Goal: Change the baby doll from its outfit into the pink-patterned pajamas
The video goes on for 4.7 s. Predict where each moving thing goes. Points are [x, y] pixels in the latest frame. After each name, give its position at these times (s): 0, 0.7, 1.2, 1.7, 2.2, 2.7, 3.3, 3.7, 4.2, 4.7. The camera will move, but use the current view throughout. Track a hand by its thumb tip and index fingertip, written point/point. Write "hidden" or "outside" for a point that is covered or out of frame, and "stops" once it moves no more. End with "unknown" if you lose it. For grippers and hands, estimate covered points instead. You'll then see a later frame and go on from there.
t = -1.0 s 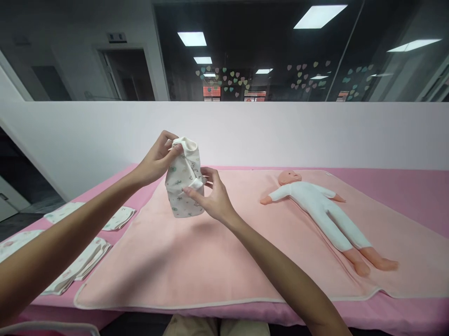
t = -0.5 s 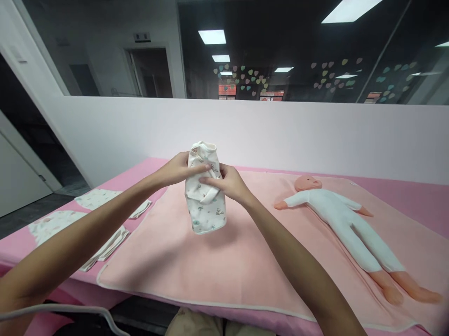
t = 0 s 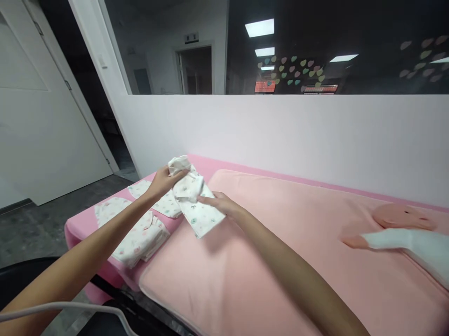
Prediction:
folded green-patterned baby top: [194, 198] [167, 199] [160, 199] stops
pink-patterned pajama top: [145, 239] [145, 239] [145, 239] [233, 231] [358, 313] [257, 254] [267, 227] stops
left hand: [188, 170]/[185, 171] [156, 202]/[160, 194] [113, 217]/[100, 222] [253, 236]/[243, 214] [335, 252]/[317, 244] [239, 209]/[225, 209] [229, 181]/[227, 183] [271, 204]/[261, 202] [268, 205]/[263, 205] [241, 192]/[240, 192]
right hand: [195, 198]/[195, 198] [166, 216]/[160, 208] [210, 272]/[197, 271] [290, 302]/[284, 252] outside [336, 244]/[344, 250] [335, 211]/[339, 212] [267, 234]/[272, 238] [261, 236]/[268, 243] [228, 217]/[222, 212]

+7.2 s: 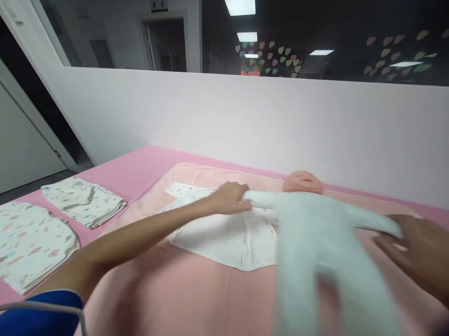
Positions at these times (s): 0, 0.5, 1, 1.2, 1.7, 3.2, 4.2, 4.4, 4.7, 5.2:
pink-patterned pajama top: [224, 233] [224, 233] [220, 230] [218, 232] [213, 227] [226, 231] [221, 225] [220, 223] [222, 223] [222, 211]
baby doll with white body: [317, 245] [222, 221] [222, 228] [224, 226] [238, 222] [228, 227] [220, 228] stops
left hand: [250, 202]/[246, 197] [185, 195]/[187, 192] [195, 184]/[199, 186] [195, 189]/[199, 192] [207, 200]/[200, 198] [257, 212]/[255, 202] [254, 205]/[252, 203] [239, 190]/[243, 192] [178, 204]/[174, 200] [200, 235]/[207, 227]

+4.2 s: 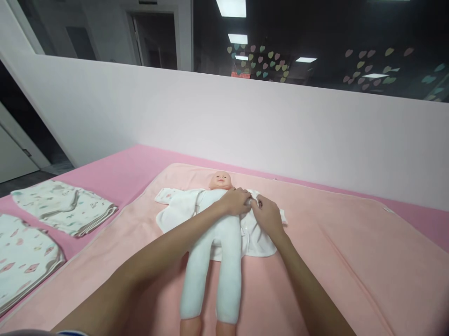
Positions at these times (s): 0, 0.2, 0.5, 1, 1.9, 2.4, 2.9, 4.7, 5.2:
pink-patterned pajama top: [217, 226] [216, 225] [218, 225] [217, 217] [213, 222] [217, 218] [215, 219] [202, 218] [162, 253]
pink-patterned pajama pants: [25, 257] [25, 257] [25, 257] [25, 257] [25, 257] [25, 257] [25, 257] [25, 257] outside
left hand: [250, 205]/[248, 203] [237, 190]/[240, 192] [175, 207]/[169, 203] [200, 238]/[207, 229] [184, 203]/[186, 194] [156, 198]/[168, 188] [180, 241]/[182, 233] [161, 199]/[168, 188] unknown
right hand: [255, 201]/[260, 208] [246, 203]/[252, 212] [269, 238]/[275, 239] [235, 250]/[236, 246] [255, 216]/[254, 205] [291, 229]/[282, 211] [245, 260]/[244, 257] [238, 222]/[242, 203] unknown

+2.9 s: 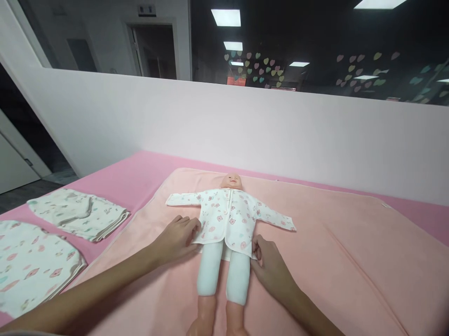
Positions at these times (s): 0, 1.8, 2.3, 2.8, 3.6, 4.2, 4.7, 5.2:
pink-patterned pajama top: [228, 219] [220, 214] [204, 250] stops
pink-patterned pajama pants: [35, 263] [35, 263] [10, 274] hidden hidden [305, 293] hidden [281, 313]
left hand: [193, 243]/[195, 235] [174, 203]/[178, 193] unknown
right hand: [256, 259]/[255, 256] [247, 222]/[249, 204] unknown

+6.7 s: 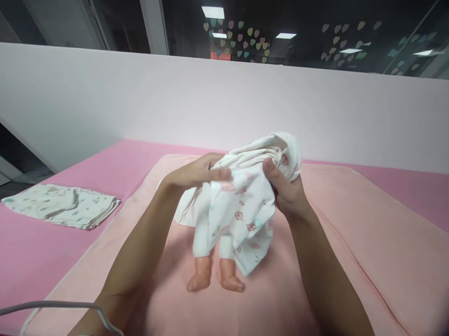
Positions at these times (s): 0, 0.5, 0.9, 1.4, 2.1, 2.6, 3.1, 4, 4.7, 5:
pink-patterned pajama pants: [249, 198] [253, 190] [246, 192] [252, 193] [238, 231] [218, 296] [233, 280] [235, 271] [230, 272] [231, 263]
left hand: [240, 180]/[234, 179] [240, 181]/[236, 179] [229, 165]/[229, 179] [238, 166]/[238, 178] [221, 223]/[228, 206] [191, 278]/[189, 279] [191, 251]/[191, 243] [226, 251]/[225, 251] [225, 238]/[232, 237] [220, 246]/[230, 244]
right hand: [261, 160]/[243, 159] [275, 157]/[253, 154] [245, 195]/[240, 186] [263, 181]/[245, 180] [238, 212]/[241, 213] [213, 281]/[211, 264] [221, 259]/[219, 242] [241, 233]/[239, 217] [239, 268]/[220, 248] [237, 233]/[225, 235]

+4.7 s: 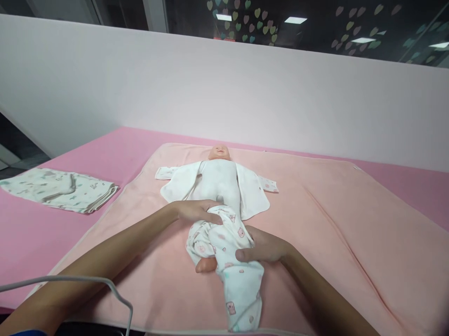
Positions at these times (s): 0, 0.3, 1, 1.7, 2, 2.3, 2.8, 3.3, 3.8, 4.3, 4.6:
pink-patterned pajama pants: [228, 257] [229, 248] [227, 253] [226, 242] [224, 240] [228, 248] [240, 269] [241, 269] [230, 246] [233, 239] [222, 237]
left hand: [223, 224]/[231, 224] [219, 231]/[228, 230] [218, 239]/[225, 241] [199, 256]/[217, 247] [212, 244]/[225, 237] [229, 253]/[225, 250] [228, 259]/[232, 245] [230, 260]/[233, 242] [218, 246]/[223, 233] [219, 251]/[222, 233] [221, 204]/[224, 214]
right hand: [237, 252]/[219, 234] [236, 220]/[224, 222] [245, 260]/[217, 240] [249, 248]/[236, 249] [248, 241]/[238, 241] [234, 250]/[235, 262] [258, 277]/[259, 274] [254, 272]/[259, 274] [239, 256]/[237, 235] [236, 201]/[236, 214] [226, 200]/[222, 202]

